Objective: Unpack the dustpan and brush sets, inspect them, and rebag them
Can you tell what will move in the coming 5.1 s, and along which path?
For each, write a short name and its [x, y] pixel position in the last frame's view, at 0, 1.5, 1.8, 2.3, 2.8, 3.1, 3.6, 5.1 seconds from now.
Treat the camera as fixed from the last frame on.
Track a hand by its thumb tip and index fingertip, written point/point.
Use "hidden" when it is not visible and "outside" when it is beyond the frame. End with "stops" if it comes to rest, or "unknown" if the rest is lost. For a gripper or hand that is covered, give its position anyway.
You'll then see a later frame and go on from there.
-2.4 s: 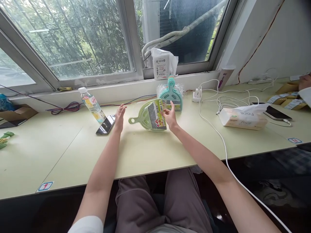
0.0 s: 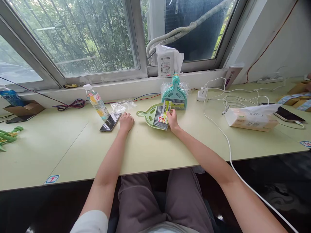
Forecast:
light green dustpan: [155, 116] [155, 126] [155, 126] [156, 127] [154, 121] [148, 124] [145, 127] [151, 128]
green brush with grey bristles: [156, 116] [155, 125] [154, 126] [156, 126] [167, 123] [172, 125] [172, 127] [168, 125]
yellow-green label card: [165, 112] [207, 114] stops
left hand: [132, 118]/[132, 116] [153, 116]/[155, 118] [153, 116]/[155, 118] [154, 116]/[156, 118] [148, 114]/[149, 117] [142, 117]/[141, 119] [135, 113]/[137, 115] [144, 119]/[144, 122]
right hand: [167, 111]/[168, 111] [160, 116]/[159, 117] [160, 116]/[161, 119] [159, 116]/[160, 120] [168, 106]/[165, 117] [171, 108]/[171, 115] [174, 107]/[174, 113] [164, 117]/[167, 117]

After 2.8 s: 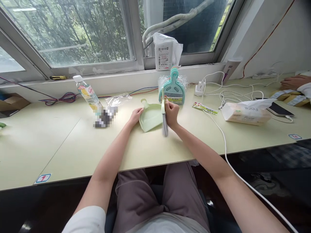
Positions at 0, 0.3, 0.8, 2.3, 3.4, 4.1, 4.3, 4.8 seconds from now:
light green dustpan: [151, 116] [145, 119] [141, 122] [147, 123] [161, 127] [162, 126] stops
green brush with grey bristles: [164, 118] [169, 120] [169, 122] [165, 120] [160, 126] [162, 126] [162, 125] [163, 123]
left hand: [145, 109]/[146, 112] [138, 112]/[137, 114] [130, 108]/[132, 110] [140, 114]/[140, 117] [147, 117]/[151, 116] stops
right hand: [165, 101]/[162, 112] [168, 102]/[168, 109] [171, 102]/[171, 108] [161, 112]/[164, 112] [154, 119]/[156, 119] [156, 118]/[157, 118] [156, 118]/[157, 118] [164, 109]/[164, 112]

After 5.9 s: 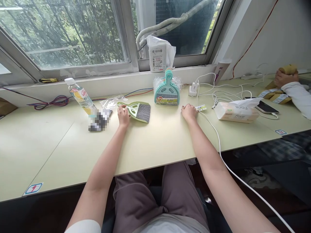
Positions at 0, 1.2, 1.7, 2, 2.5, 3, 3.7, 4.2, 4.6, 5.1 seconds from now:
light green dustpan: [138, 112] [148, 110] [147, 110] [147, 109] [148, 109] [148, 110] [147, 110] [148, 109] [148, 110] [150, 112]
green brush with grey bristles: [139, 111] [149, 109] [148, 109] [147, 109] [148, 108] [148, 108] [147, 108] [148, 108] [148, 108] [150, 111]
yellow-green label card: [200, 108] [151, 110] [153, 110] [151, 112] [153, 112] [152, 112] [153, 111] [153, 112] [153, 113] [155, 116]
left hand: [127, 108]/[126, 106] [139, 107]/[139, 108] [149, 116]/[140, 105] [148, 116]/[140, 104] [147, 115]/[141, 105] [147, 115]/[141, 105] [145, 115]/[141, 105] [145, 116]/[141, 104] [145, 117]/[141, 104] [147, 118]/[145, 105]
right hand: [184, 108]/[186, 108] [143, 119]/[140, 108] [146, 116]/[145, 104] [154, 110]/[163, 100] [154, 114]/[157, 105] [152, 113]/[152, 110] [151, 113]/[152, 111] [152, 114]/[153, 111] [152, 114]/[153, 111] [158, 108]/[159, 109]

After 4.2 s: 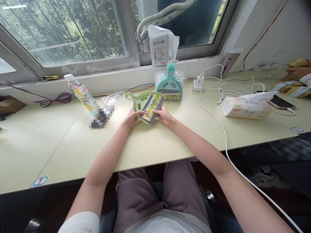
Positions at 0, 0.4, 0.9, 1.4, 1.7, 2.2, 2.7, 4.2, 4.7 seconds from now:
light green dustpan: [148, 106] [149, 106] [151, 109] [152, 110] stops
yellow-green label card: [153, 108] [153, 109] [155, 112] stops
left hand: [145, 113]/[142, 100] [145, 113]/[141, 99] [148, 115]/[145, 101] [149, 117]/[147, 103] [149, 117]/[147, 104] [149, 117]/[148, 105] [149, 117]/[148, 105] [147, 121]/[148, 107] [147, 121]/[149, 107]
right hand: [152, 110]/[153, 107] [152, 111]/[154, 107] [159, 104]/[160, 105] [162, 103]/[163, 103] stops

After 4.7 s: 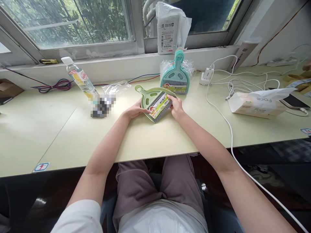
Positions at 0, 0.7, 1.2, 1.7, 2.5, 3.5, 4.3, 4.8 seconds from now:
left hand: [150, 113]/[152, 99] [150, 113]/[152, 98] [150, 112]/[152, 99] [150, 113]/[152, 99] [149, 111]/[150, 96] [150, 106]/[149, 95] stops
right hand: [167, 95]/[169, 96] [168, 96]/[169, 96] [168, 95]/[169, 96] [168, 96]/[169, 97] [158, 101]/[161, 99] [159, 99]/[160, 97] stops

